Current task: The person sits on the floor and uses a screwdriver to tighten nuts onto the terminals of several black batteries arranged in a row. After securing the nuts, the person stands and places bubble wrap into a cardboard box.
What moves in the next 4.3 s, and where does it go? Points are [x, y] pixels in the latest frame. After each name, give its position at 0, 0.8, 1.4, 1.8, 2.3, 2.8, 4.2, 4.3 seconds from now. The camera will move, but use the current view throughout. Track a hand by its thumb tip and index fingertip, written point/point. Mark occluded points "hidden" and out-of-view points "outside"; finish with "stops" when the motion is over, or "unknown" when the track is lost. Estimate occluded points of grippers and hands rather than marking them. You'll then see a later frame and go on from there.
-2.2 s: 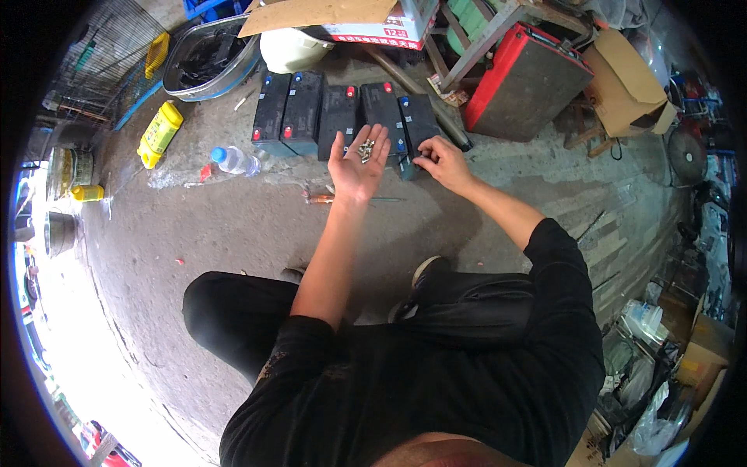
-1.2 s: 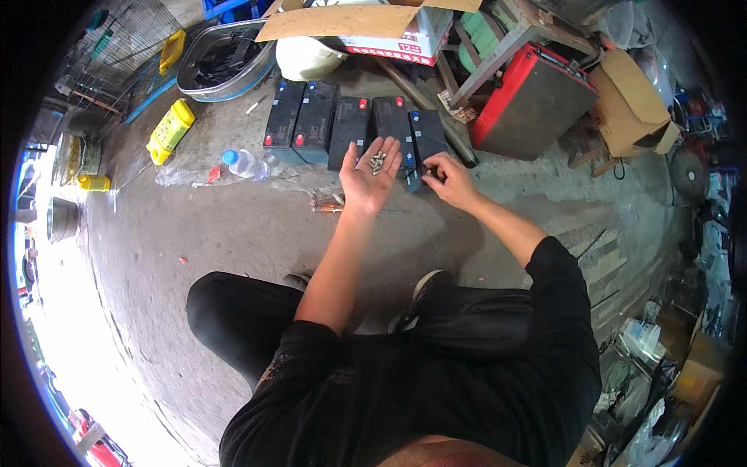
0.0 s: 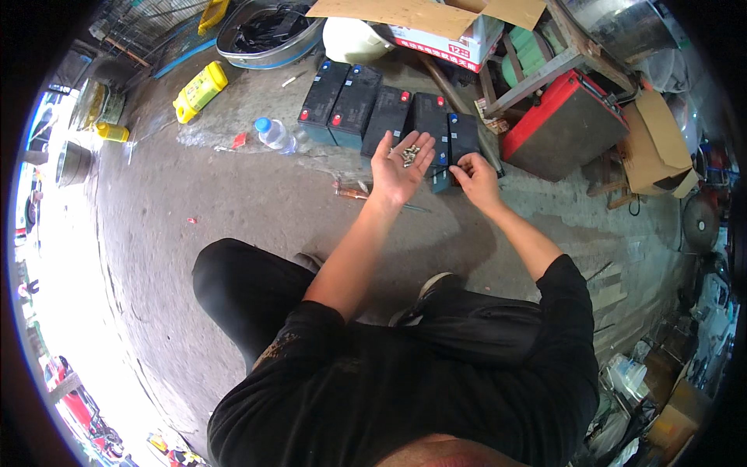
handful of small metal bolts: [410, 155] [426, 150] [413, 147] [431, 156] [428, 152] [418, 151] [390, 141] [391, 141]
small metal terminal bolt: hidden [435, 136] [420, 133] [450, 96] [449, 107] [448, 106] [437, 102] [437, 103]
left hand: [387, 132]/[417, 133] [414, 127]/[433, 128] [406, 126]/[418, 126] [431, 133]/[441, 137] [427, 131]/[440, 134] [418, 130]/[432, 136] [386, 118]/[401, 122] [386, 118]/[401, 122]
right hand: [453, 168]/[460, 164] [440, 135]/[441, 122] [426, 134]/[424, 128] [448, 98]/[446, 92] [453, 109]/[452, 105] [449, 109]/[449, 107] [436, 105]/[442, 101] [436, 104]/[442, 100]

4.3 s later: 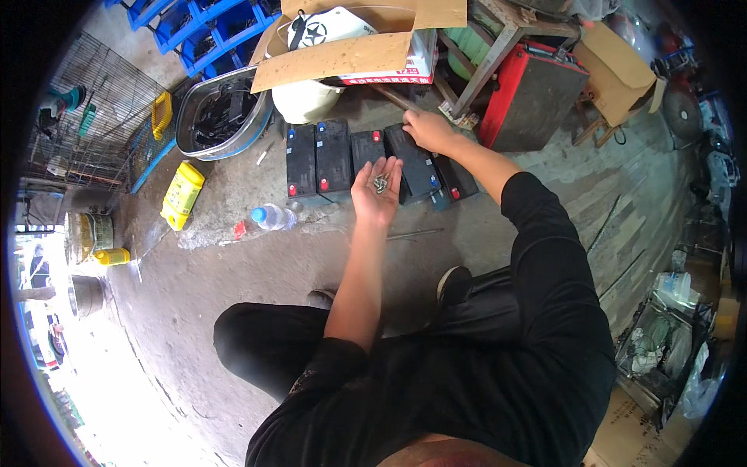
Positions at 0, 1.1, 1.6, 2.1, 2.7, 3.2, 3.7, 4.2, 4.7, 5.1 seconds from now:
small metal terminal bolt: hidden hidden hidden hidden hidden hidden hidden hidden [388, 169] [428, 160]
right hand: [406, 128]/[410, 122] [408, 129]/[415, 125] [410, 127]/[415, 124] [412, 130]/[414, 123] [408, 125]/[419, 126] [407, 125]/[406, 118] [411, 127]/[408, 120] [409, 127]/[410, 119] [396, 173]/[390, 165] [430, 160]/[429, 156]

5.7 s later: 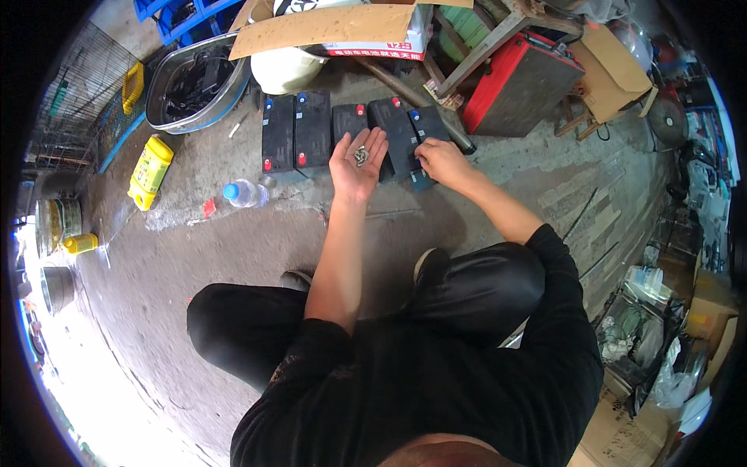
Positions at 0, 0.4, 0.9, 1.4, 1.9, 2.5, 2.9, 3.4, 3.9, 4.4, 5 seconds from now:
small metal terminal bolt: hidden hidden hidden hidden hidden hidden hidden hidden [354, 150] [355, 135] [362, 111]
right hand: [421, 161]/[420, 155] [418, 159]/[422, 154] [414, 154]/[424, 149] [416, 155]/[414, 141] [418, 158]/[414, 141] [416, 159]/[413, 139] [417, 161]/[414, 140] [404, 146]/[401, 130] [363, 150]/[357, 146] [362, 129]/[356, 128] [369, 111]/[363, 106]

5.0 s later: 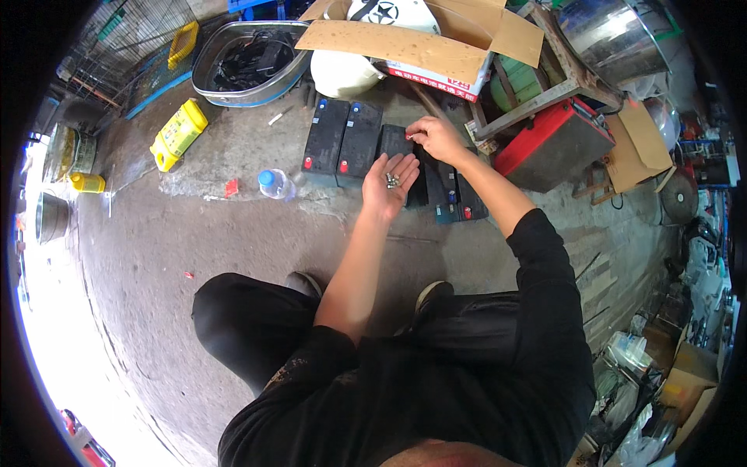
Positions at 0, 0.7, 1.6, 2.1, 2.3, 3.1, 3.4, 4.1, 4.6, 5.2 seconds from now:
handful of small metal bolts: [392, 181] [394, 179] [392, 180] [392, 179] [394, 178] [373, 178] stops
left hand: [383, 155]/[402, 155] [378, 153]/[402, 154] [379, 154]/[400, 154] [377, 155]/[398, 155] [379, 153]/[400, 154] [358, 155]/[376, 150] [360, 154]/[378, 149] [358, 154]/[378, 149] [358, 154]/[378, 149] [360, 153]/[387, 150]
right hand: [414, 137]/[410, 131] [411, 136]/[406, 130] [404, 138]/[404, 126] [402, 137]/[401, 126] [403, 136]/[399, 121] [404, 139]/[401, 126] [405, 137]/[402, 122] [406, 136]/[403, 125] [408, 137]/[401, 125] [391, 175]/[385, 169]

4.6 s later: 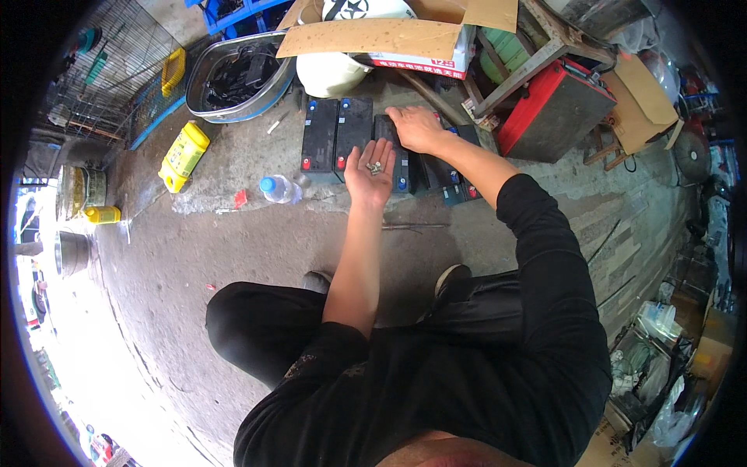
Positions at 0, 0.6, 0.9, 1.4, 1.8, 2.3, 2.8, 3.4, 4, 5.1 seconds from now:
small metal terminal bolt: hidden [380, 162] [407, 166] [402, 180] stops
right hand: [401, 124]/[392, 113] [388, 164]/[381, 160] [407, 173]/[406, 168] [407, 182]/[403, 176] [408, 184]/[405, 177] [401, 187]/[409, 176] [407, 184]/[405, 177] stops

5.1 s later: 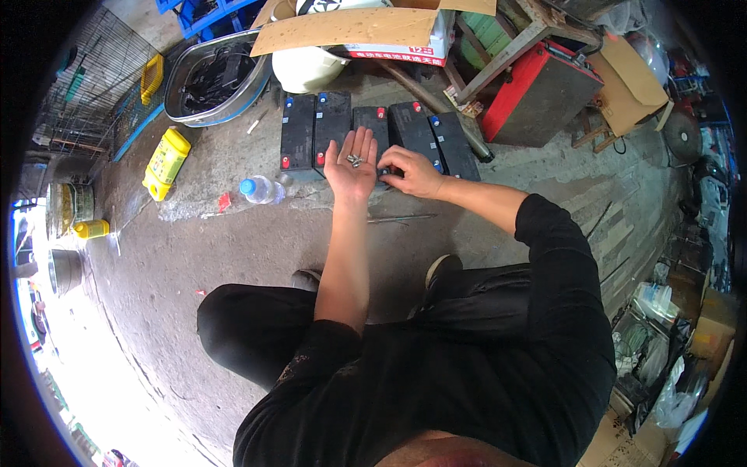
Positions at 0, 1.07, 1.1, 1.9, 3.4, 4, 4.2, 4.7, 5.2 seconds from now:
handful of small metal bolts: [354, 160] [354, 160] [354, 160] [354, 160] [323, 171] [318, 180] [313, 179] stops
small metal terminal bolt: hidden hidden hidden hidden [339, 128] [322, 155] stops
left hand: [331, 142]/[352, 131] [331, 142]/[353, 131] [331, 142]/[353, 131] [330, 142]/[353, 131] [305, 159]/[314, 152] [293, 173]/[303, 166] [285, 176]/[301, 163] [280, 176]/[298, 162] [279, 175]/[297, 161]
right hand: [384, 178]/[383, 170] [385, 179]/[381, 167] [385, 179]/[382, 167] [384, 179]/[382, 168] [343, 136]/[340, 128] [326, 154]/[322, 150] [325, 156]/[321, 150] [322, 156]/[326, 146] [322, 155]/[324, 144]

